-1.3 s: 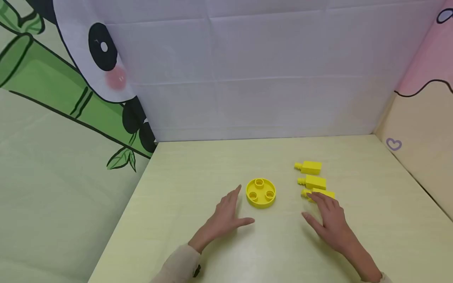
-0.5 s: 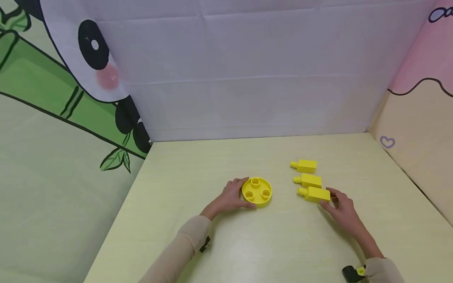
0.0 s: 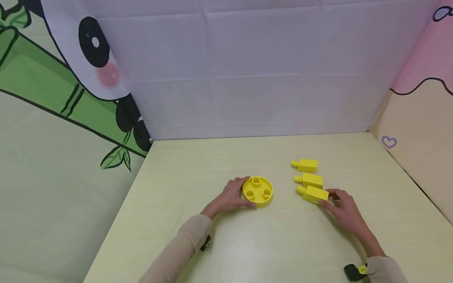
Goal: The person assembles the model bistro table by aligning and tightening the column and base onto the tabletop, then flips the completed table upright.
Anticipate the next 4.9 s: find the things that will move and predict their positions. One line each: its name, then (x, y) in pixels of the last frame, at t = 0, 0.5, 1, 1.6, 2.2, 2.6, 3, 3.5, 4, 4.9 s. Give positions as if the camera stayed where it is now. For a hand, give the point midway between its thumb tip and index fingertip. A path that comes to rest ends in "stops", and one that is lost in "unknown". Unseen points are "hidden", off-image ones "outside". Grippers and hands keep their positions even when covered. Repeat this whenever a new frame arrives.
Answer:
yellow square leg with threaded tip: (314, 195) (290, 187) (275, 186) (267, 181) (265, 181) (267, 180) (268, 180) (270, 182) stops
right hand: (314, 196) (290, 186) (270, 183) (258, 179) (257, 177) (259, 176) (260, 177) (265, 179) (263, 179) (265, 183)

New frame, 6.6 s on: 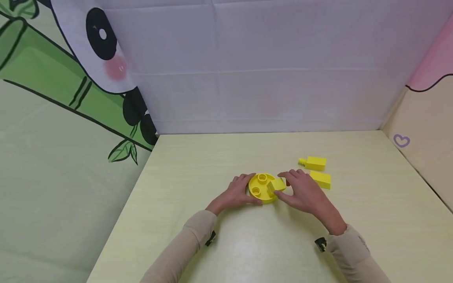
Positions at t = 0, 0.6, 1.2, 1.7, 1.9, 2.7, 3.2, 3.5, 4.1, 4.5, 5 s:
right hand: (270, 185) (270, 187) (266, 183) (263, 180) (265, 181) (263, 176) (266, 175) (270, 177) (271, 180) (273, 182) (275, 185)

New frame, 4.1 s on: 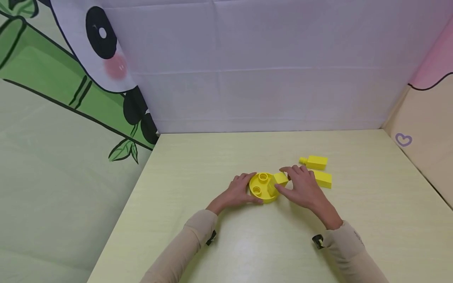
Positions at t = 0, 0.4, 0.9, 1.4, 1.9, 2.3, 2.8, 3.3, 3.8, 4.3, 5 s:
yellow square leg with threaded tip: (322, 179) (322, 179) (322, 179) (322, 179) (319, 179) (316, 178) (289, 164) (267, 171) (264, 169) (263, 171) (262, 173)
right hand: (272, 179) (274, 182) (275, 184) (296, 175) (318, 177) (316, 180) (288, 165) (265, 168) (256, 167) (261, 169) (260, 170)

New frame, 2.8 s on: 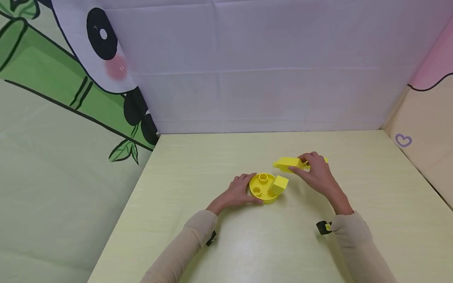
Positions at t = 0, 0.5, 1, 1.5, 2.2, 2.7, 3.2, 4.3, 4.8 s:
yellow square leg with threaded tip: (289, 164) (268, 171) (264, 169) (264, 172) (263, 174) (262, 174) (262, 173) (259, 170) (259, 168)
right hand: (288, 165) (265, 169) (256, 167) (262, 170) (260, 170) (259, 172) (259, 173) (252, 167) (255, 166)

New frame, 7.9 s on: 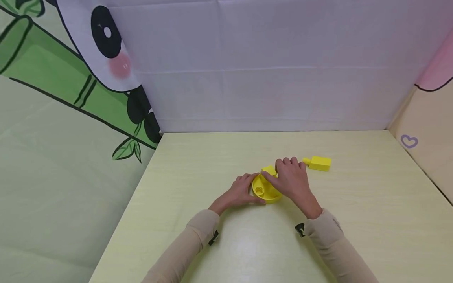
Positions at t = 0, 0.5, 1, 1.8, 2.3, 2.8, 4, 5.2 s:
right hand: (265, 174) (260, 173) (259, 174) (257, 169) (258, 168) (259, 166) (261, 163) (319, 162)

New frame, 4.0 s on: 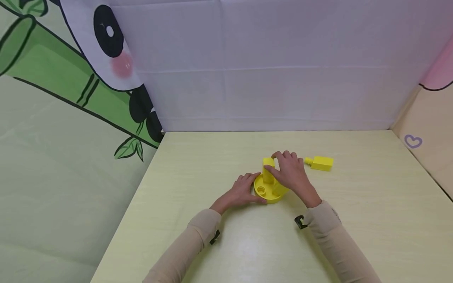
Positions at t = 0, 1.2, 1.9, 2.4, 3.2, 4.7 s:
yellow square leg with threaded tip: (321, 163) (321, 163) (311, 162) (278, 171) (264, 180) (267, 182)
right hand: (263, 163) (322, 162) (310, 159) (275, 170) (257, 178) (262, 179)

